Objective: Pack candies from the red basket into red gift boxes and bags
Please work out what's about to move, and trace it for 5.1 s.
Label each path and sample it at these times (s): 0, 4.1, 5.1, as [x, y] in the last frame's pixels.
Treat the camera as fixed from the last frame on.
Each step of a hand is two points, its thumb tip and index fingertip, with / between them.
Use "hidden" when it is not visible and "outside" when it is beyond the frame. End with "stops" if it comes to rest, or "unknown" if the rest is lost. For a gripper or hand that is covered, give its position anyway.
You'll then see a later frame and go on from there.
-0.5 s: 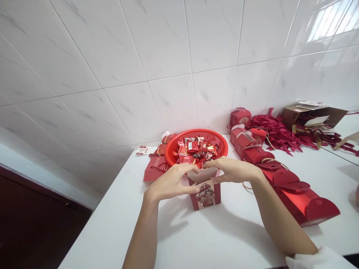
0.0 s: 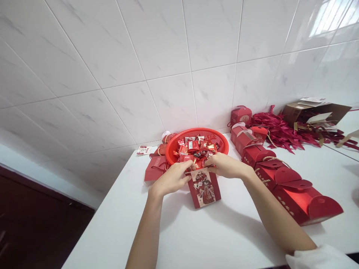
red gift box with dark red cord handles: [204, 188] [201, 198] [203, 208]
left hand: [191, 175]/[194, 175] [193, 179]/[184, 188] unknown
right hand: [208, 169]/[214, 174] [221, 191]/[219, 196] [212, 195]/[206, 193]

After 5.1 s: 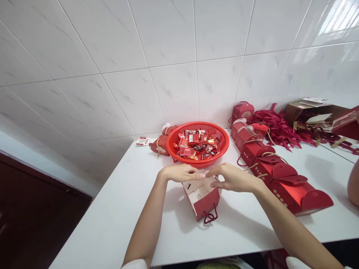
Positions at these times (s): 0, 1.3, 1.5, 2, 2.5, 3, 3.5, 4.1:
handful of red wrapped candies: hidden hidden hidden [199, 147] [200, 136] [201, 136] [200, 137] [210, 135]
right hand: [212, 185]/[205, 183] [204, 161]/[199, 159] [204, 162]/[200, 158] [200, 152]/[198, 151] [204, 135]/[204, 135] [203, 135]/[205, 134] [199, 142]/[201, 136] [205, 137]/[207, 133]

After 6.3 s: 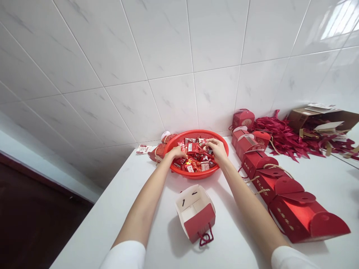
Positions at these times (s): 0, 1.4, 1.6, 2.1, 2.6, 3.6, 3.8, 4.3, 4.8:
left hand: [185, 158]/[181, 152] [183, 146]/[181, 148] [182, 147]/[179, 149] [190, 159]/[190, 158] [200, 168]/[200, 165] [197, 171]/[200, 169] [198, 147]/[199, 146] [199, 145]/[198, 141] [201, 145]/[201, 143]

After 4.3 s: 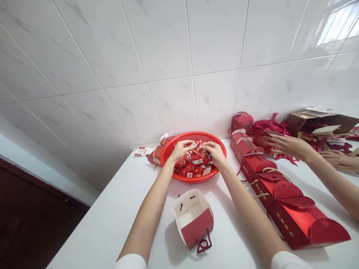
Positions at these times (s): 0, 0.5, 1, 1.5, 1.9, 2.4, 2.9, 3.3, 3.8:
handful of red wrapped candies: [204, 149] [202, 149] [211, 150] [211, 148] [208, 146] [207, 146] [203, 145] [208, 145] [210, 144]
left hand: [198, 148]/[197, 144] [200, 148]/[200, 146] [192, 157]/[195, 158] [198, 149]/[197, 146] [194, 149]/[193, 148] [195, 144]/[195, 145] [199, 144]/[197, 147] [194, 153]/[195, 151] [198, 152]/[197, 151]
right hand: [202, 148]/[203, 146] [200, 146]/[202, 146] [207, 141]/[208, 145] [210, 146]/[211, 143] [206, 144]/[210, 141] [206, 141]/[209, 141] [201, 144]/[204, 144] [207, 140]/[211, 142] [211, 138]/[214, 141]

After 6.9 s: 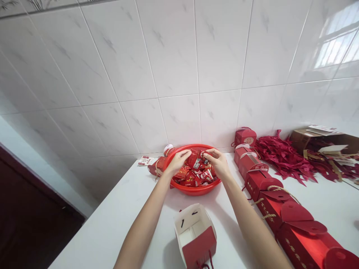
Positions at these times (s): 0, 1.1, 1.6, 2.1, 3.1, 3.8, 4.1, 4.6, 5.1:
red gift box with dark red cord handles: [196, 236] [202, 220] [201, 221] [200, 220] [199, 220] [199, 223] [199, 223] [199, 231] [199, 231]
handful of red wrapped candies: [204, 155] [195, 186] [199, 199] [195, 220] hidden hidden hidden hidden hidden
left hand: [193, 152]/[194, 153] [196, 231]/[204, 190] [188, 237]/[199, 192] [189, 237]/[201, 191] [184, 235]/[189, 222] [194, 221]/[199, 211] [188, 211]/[193, 205] [196, 233]/[202, 213] [196, 234]/[200, 205]
right hand: [204, 154]/[206, 154] [201, 184]/[202, 180] [195, 201]/[195, 201] [198, 200]/[191, 198] [209, 210]/[206, 199] [205, 209]/[199, 203] [207, 213]/[203, 214] [205, 217]/[199, 216] [215, 223]/[210, 221]

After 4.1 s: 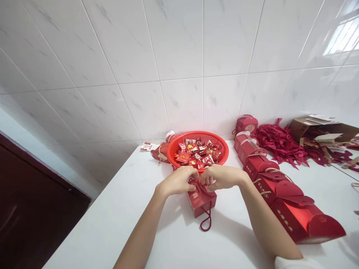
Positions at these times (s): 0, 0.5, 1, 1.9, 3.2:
red gift box with dark red cord handles: [201, 198] [201, 205] [201, 205] [202, 207] [209, 191]
left hand: [193, 188]/[196, 183] [200, 205]/[205, 190] [200, 206]/[203, 184] [199, 205]/[201, 197] [207, 178]/[212, 158]
right hand: [210, 190]/[206, 190] [208, 193]/[202, 192] [217, 197]/[212, 196] [220, 212]/[205, 201] [204, 174]/[214, 178]

